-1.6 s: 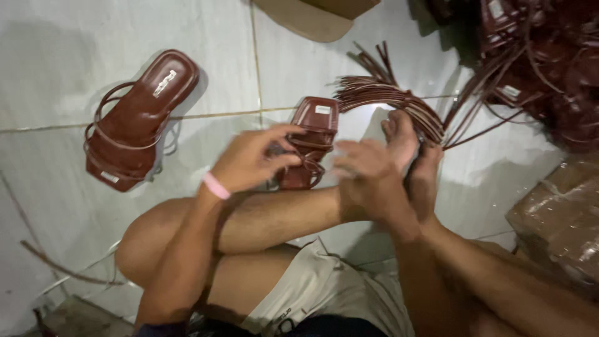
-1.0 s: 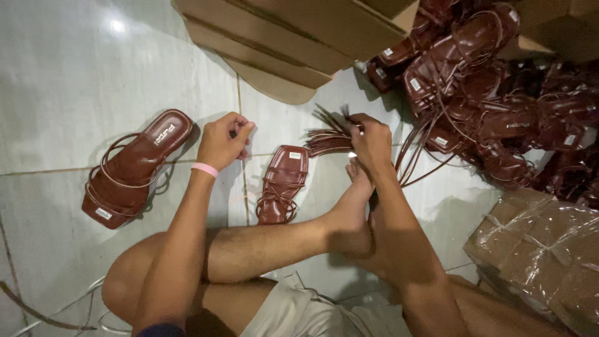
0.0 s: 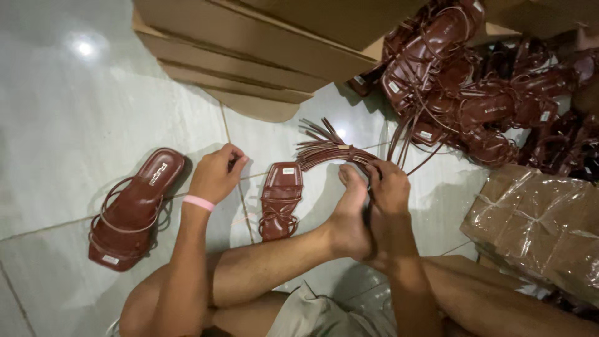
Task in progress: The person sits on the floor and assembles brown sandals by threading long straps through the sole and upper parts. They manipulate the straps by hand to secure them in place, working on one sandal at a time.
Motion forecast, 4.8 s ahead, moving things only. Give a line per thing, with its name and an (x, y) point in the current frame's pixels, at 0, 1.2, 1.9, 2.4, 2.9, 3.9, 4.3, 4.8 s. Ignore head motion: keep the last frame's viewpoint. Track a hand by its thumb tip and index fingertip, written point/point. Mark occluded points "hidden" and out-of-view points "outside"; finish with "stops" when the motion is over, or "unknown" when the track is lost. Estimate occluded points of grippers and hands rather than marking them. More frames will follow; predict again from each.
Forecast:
thin brown strap: hidden hidden (324, 132) (321, 149) (285, 136) (330, 179) (316, 211) (307, 215)
left hand: (246, 158)/(239, 158) (252, 170)/(247, 162) (274, 187)/(279, 177) (265, 215)/(266, 180) (269, 208)/(277, 193) (281, 198)/(283, 190) (281, 195)/(281, 191) (280, 199)/(282, 195)
right hand: (372, 166)/(373, 163) (334, 205)/(328, 194) (345, 171)/(344, 151) (300, 163)/(300, 157) (281, 176)/(275, 168) (312, 187)/(302, 186) (314, 205)/(309, 197) (311, 213)/(299, 210)

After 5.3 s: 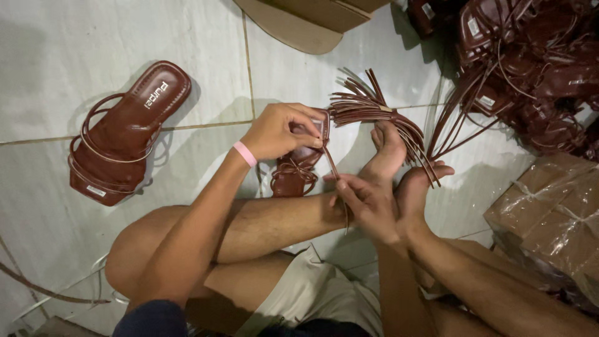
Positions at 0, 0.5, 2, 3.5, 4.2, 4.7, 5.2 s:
thin brown strap: (336, 174) (355, 162) (355, 159) (358, 167) (352, 149) (342, 167) (336, 160)
left hand: (320, 143)/(322, 135) (319, 147)/(321, 141) (320, 139)/(321, 132) (321, 141)/(323, 136) (316, 134)/(312, 135) (318, 135)/(310, 135) (315, 135)/(306, 135)
right hand: (340, 186)/(327, 182) (346, 200)/(354, 173) (386, 223)/(385, 189) (439, 213)/(420, 169) (367, 172)/(349, 169) (350, 191)/(325, 199) (329, 187)/(330, 173)

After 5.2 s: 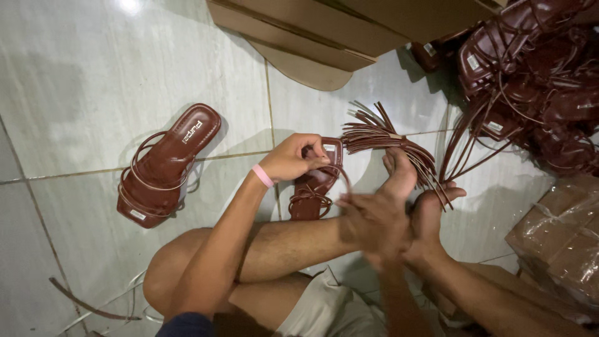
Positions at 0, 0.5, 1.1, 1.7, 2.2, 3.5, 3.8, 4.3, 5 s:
thin brown strap: (348, 185) (323, 184) (329, 183) (327, 175) (349, 192) (353, 183) (355, 196) (358, 187) (337, 171)
left hand: (328, 162)/(319, 162) (329, 164)/(316, 164) (326, 160)/(319, 162) (325, 163)/(322, 162) (324, 160)/(321, 160) (327, 174)/(332, 159) (327, 171)/(332, 165) (327, 176)/(330, 161) (325, 171)/(327, 159)
right hand: (343, 212)/(343, 199) (311, 194)/(304, 181) (317, 179)/(319, 170) (333, 168)/(332, 163) (381, 219)/(386, 218) (345, 185)/(339, 181) (343, 198)/(338, 193) (379, 181)/(375, 167) (344, 180)/(349, 177)

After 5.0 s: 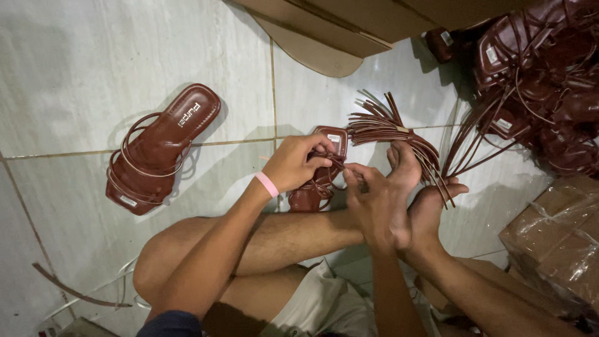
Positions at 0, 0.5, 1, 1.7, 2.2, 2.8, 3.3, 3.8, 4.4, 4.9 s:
thin brown strap: (341, 165) (332, 159) (325, 159) (328, 166) (328, 170) (323, 159) (322, 158) (323, 156) (326, 157) (332, 157)
left hand: (328, 164)/(330, 152) (329, 164)/(333, 152) (319, 162)/(326, 145) (305, 190)/(321, 171) (324, 174)/(329, 166) (313, 161)/(315, 156) (315, 161)/(317, 156) (315, 159)/(310, 155) (321, 161)/(319, 156) (329, 158)/(326, 151)
right hand: (347, 174)/(352, 171) (338, 160)/(340, 154) (321, 168)/(330, 149) (329, 163)/(334, 146) (327, 168)/(334, 148) (366, 170)/(401, 150) (321, 162)/(329, 151) (324, 161)/(331, 149) (325, 165)/(331, 147) (331, 164)/(330, 146)

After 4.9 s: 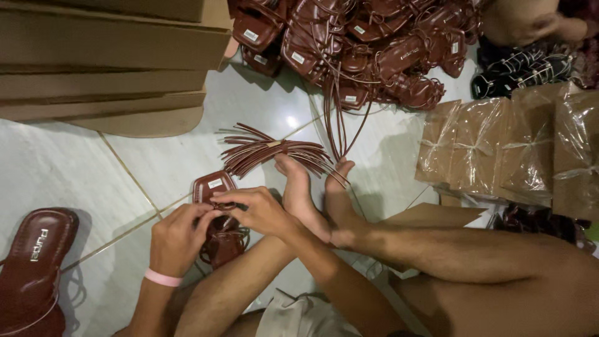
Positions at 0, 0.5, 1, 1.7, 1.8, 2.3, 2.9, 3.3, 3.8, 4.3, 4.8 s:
thin brown strap: (220, 207) (218, 202) (220, 202) (226, 203) (221, 206) (220, 204) (216, 211) (213, 211) (210, 210) (202, 212) (200, 209)
brown strappy sandal: (220, 219) (219, 217) (217, 220) (217, 219) (212, 221) (210, 221) (209, 223) (207, 224) stops
left hand: (214, 211)/(208, 207) (210, 215)/(215, 193) (213, 222)/(220, 186) (211, 222)/(224, 201) (209, 225)/(222, 205) (207, 228)/(217, 201) (211, 228)/(202, 209) (212, 229)/(205, 210) (207, 221)/(203, 207) (200, 211)/(199, 209) (197, 213)/(189, 200)
right hand: (227, 212)/(215, 198) (225, 208)/(219, 192) (222, 209)/(219, 176) (233, 203)/(221, 195) (230, 203)/(221, 197) (228, 200)/(223, 194) (229, 207)/(232, 201) (221, 207)/(220, 200) (219, 208)/(217, 200) (204, 218)/(204, 206) (214, 222)/(210, 204)

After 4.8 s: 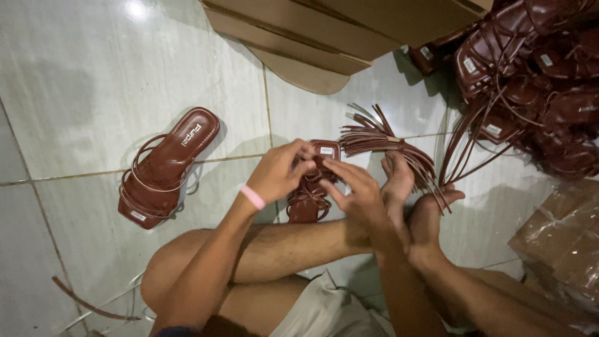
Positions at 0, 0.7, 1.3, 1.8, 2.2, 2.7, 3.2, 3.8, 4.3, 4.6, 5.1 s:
thin brown strap: (316, 167) (324, 173) (319, 174) (316, 175) (329, 172) (325, 170) (328, 175) stops
left hand: (313, 169)/(311, 154) (318, 175)/(323, 170) (318, 169)/(315, 165) (313, 166)/(312, 166) (324, 179)/(327, 158) (321, 168)/(323, 162) (321, 180)/(322, 164) (310, 185)/(332, 153) (327, 190)/(326, 165) (326, 184)/(322, 172) (324, 186)/(322, 168)
right hand: (321, 184)/(327, 167) (331, 177)/(331, 176) (318, 179)/(326, 161) (322, 181)/(326, 176) (341, 187)/(341, 177) (337, 176)/(338, 170) (340, 177)/(339, 165) (337, 184)/(330, 171) (334, 173)/(332, 166) (338, 169)/(335, 163) (335, 170)/(332, 160)

